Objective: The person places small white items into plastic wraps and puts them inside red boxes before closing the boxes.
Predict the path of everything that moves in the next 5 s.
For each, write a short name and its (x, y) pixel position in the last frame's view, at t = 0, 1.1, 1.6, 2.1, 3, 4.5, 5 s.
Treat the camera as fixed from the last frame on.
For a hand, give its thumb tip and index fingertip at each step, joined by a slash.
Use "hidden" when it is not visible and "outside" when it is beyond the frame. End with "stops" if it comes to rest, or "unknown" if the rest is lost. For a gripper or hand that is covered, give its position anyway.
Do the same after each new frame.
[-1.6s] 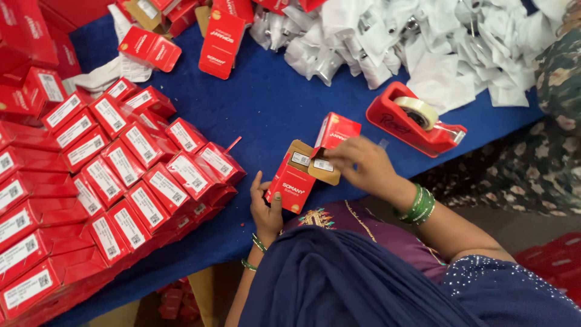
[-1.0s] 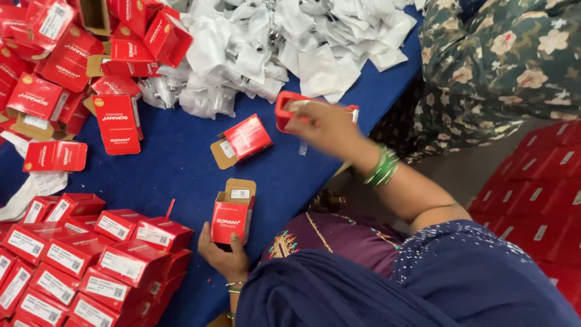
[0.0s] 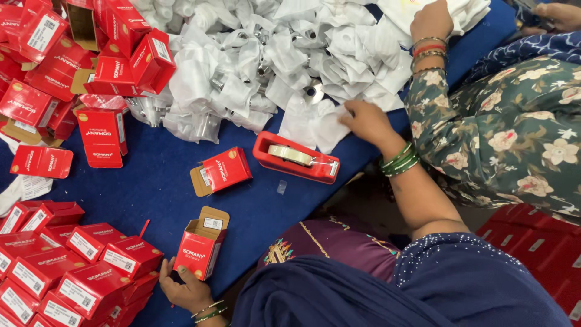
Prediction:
bunch of white packets: hidden hidden hidden hidden (378, 50) (379, 51) (376, 38)
left hand: (180, 264)/(165, 261) (180, 263)/(170, 258) (180, 261)/(171, 256) (181, 262)/(172, 257) (182, 261)/(174, 257) (187, 260)/(178, 254) (200, 251)/(189, 247)
right hand: (339, 117)/(345, 108) (348, 110)/(357, 101) (375, 85)/(391, 68) (366, 95)/(385, 85) (351, 96)/(360, 92) (345, 65)/(350, 23) (376, 41)/outside

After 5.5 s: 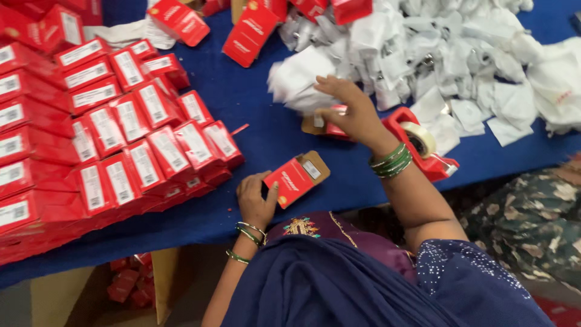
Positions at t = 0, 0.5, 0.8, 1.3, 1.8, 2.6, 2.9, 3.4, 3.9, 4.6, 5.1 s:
bunch of white packets: (300, 80) (276, 130) (277, 139) (284, 135) (283, 138) (278, 145) (289, 147) (278, 151) stops
white wrapped metal fitting: hidden hidden hidden hidden hidden hidden hidden hidden hidden (366, 54) (293, 171)
left hand: (276, 185)/(268, 174) (279, 196)/(273, 180) (279, 199)/(275, 179) (264, 183)/(262, 174) (262, 178)/(259, 170) (274, 164)/(244, 153) (278, 161)/(276, 152) (269, 158)/(264, 149) (275, 165)/(278, 159) (279, 170)/(277, 165) (290, 173)/(282, 157)
right hand: (322, 108)/(323, 82) (292, 144)/(291, 124) (271, 134)/(275, 117) (324, 95)/(319, 93) (284, 143)/(280, 127) (306, 119)/(300, 124) (324, 123)/(313, 124) (384, 104)/(373, 95) (321, 134)/(322, 133) (355, 66)/(376, 53) (304, 163)/(294, 156)

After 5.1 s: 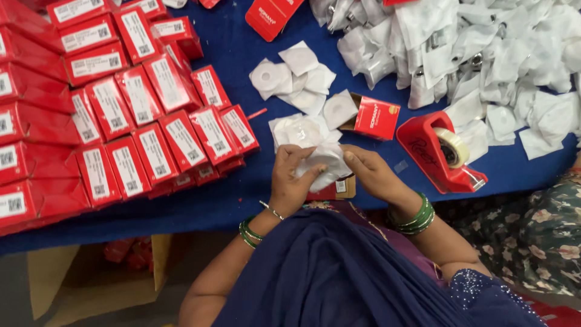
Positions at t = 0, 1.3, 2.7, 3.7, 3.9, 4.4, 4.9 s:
red Somany box: (329, 190) (336, 173) (349, 188) (347, 181) (348, 184) (337, 181) (337, 180)
left hand: (324, 168)/(317, 150) (345, 184)/(337, 159) (336, 182)/(338, 182) (343, 195)/(348, 189) (343, 194)/(346, 184) (339, 195)/(343, 180) (335, 192)/(341, 181)
right hand: (340, 158)/(328, 148) (350, 188)/(341, 178) (357, 211)/(357, 196) (352, 197)/(352, 187) (376, 200)/(377, 185) (346, 222)/(365, 178) (453, 183)/(450, 177)

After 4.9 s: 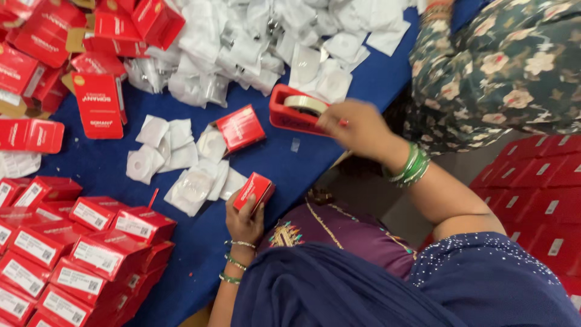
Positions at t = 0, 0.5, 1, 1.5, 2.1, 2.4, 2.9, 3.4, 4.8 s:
red Somany box: (253, 193) (250, 195) (251, 195) (253, 189) (261, 185) (254, 188) (193, 173) (78, 203) (78, 203)
red Somany box: (239, 128) (239, 128) (239, 128) (239, 128) (239, 128) (239, 128) (239, 128) (239, 128) (252, 203)
white packet with round disc: (212, 144) (212, 144) (212, 144) (212, 144) (212, 144) (212, 144) (212, 144) (212, 144) (226, 163)
left hand: (263, 203)/(252, 193) (259, 202)/(248, 194) (259, 201)/(248, 194) (261, 198)/(250, 190) (271, 197)/(257, 184) (251, 199)/(236, 178) (225, 240)/(216, 225) (216, 248)/(212, 236) (257, 209)/(226, 191)
right hand: (323, 130)/(321, 127) (339, 112)/(342, 111) (356, 125)/(357, 122) (341, 139)/(336, 138) (271, 191)/(266, 154) (270, 200)/(262, 171) (204, 161)/(196, 149) (107, 197)/(97, 169) (260, 192)/(243, 178)

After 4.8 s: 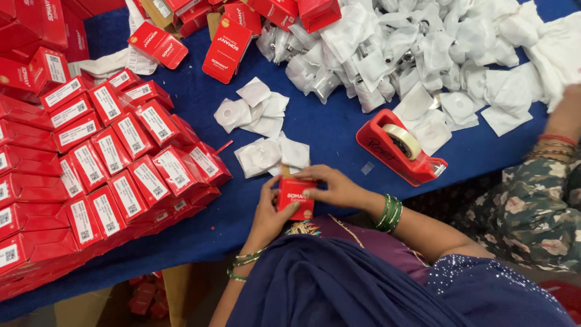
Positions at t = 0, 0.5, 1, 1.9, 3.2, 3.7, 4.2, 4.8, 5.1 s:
red Somany box: (296, 197) (263, 192) (266, 185) (250, 175) (249, 191) (254, 190) (249, 188) (267, 189) (260, 191)
white packet with round disc: (294, 152) (292, 93) (292, 93) (285, 92) (223, 155) hidden hidden hidden hidden
white wrapped metal fitting: (370, 94) (364, 76) (378, 102) (277, 168) (226, 152) (243, 191) hidden hidden hidden
left hand: (296, 204)/(276, 175) (265, 207)/(241, 184) (268, 205)/(240, 182) (289, 184)/(280, 167) (261, 208)/(219, 193) (269, 197)/(247, 182) (257, 207)/(238, 183) (255, 193)/(258, 186) (251, 197)/(255, 193)
right hand: (307, 191)/(299, 171) (342, 98)/(353, 74) (350, 117)/(353, 116) (287, 107)/(283, 103) (232, 162)/(230, 146) (258, 196)/(239, 183) (253, 209)/(242, 189) (270, 187)/(266, 179) (273, 204)/(257, 189)

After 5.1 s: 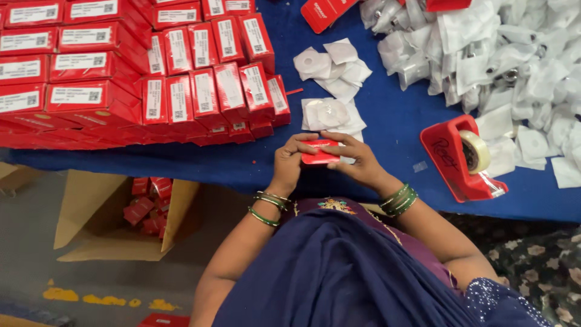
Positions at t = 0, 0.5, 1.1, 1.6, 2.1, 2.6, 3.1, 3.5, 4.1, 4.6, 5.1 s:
red Somany box: (320, 152) (320, 153) (318, 155) (306, 152) (299, 152) (312, 153) (332, 157) (327, 157) (317, 151) (165, 55) (159, 70)
left hand: (307, 154)/(315, 151) (318, 166)/(321, 151) (328, 164)/(328, 158) (323, 159)/(323, 154) (319, 159)/(318, 153) (324, 163)/(326, 155) (334, 168)/(336, 159) (326, 169)/(333, 152) (284, 166)/(273, 136) (284, 163)/(285, 151) (281, 166)/(280, 159)
right hand: (330, 169)/(323, 148) (332, 166)/(327, 153) (348, 165)/(344, 156) (483, 180)/(480, 180) (490, 197)/(491, 195) (497, 190)/(493, 188) (350, 169)/(348, 151) (332, 170)/(344, 144) (322, 140)/(325, 110) (171, 40)/(169, 6) (334, 36)/(332, 0)

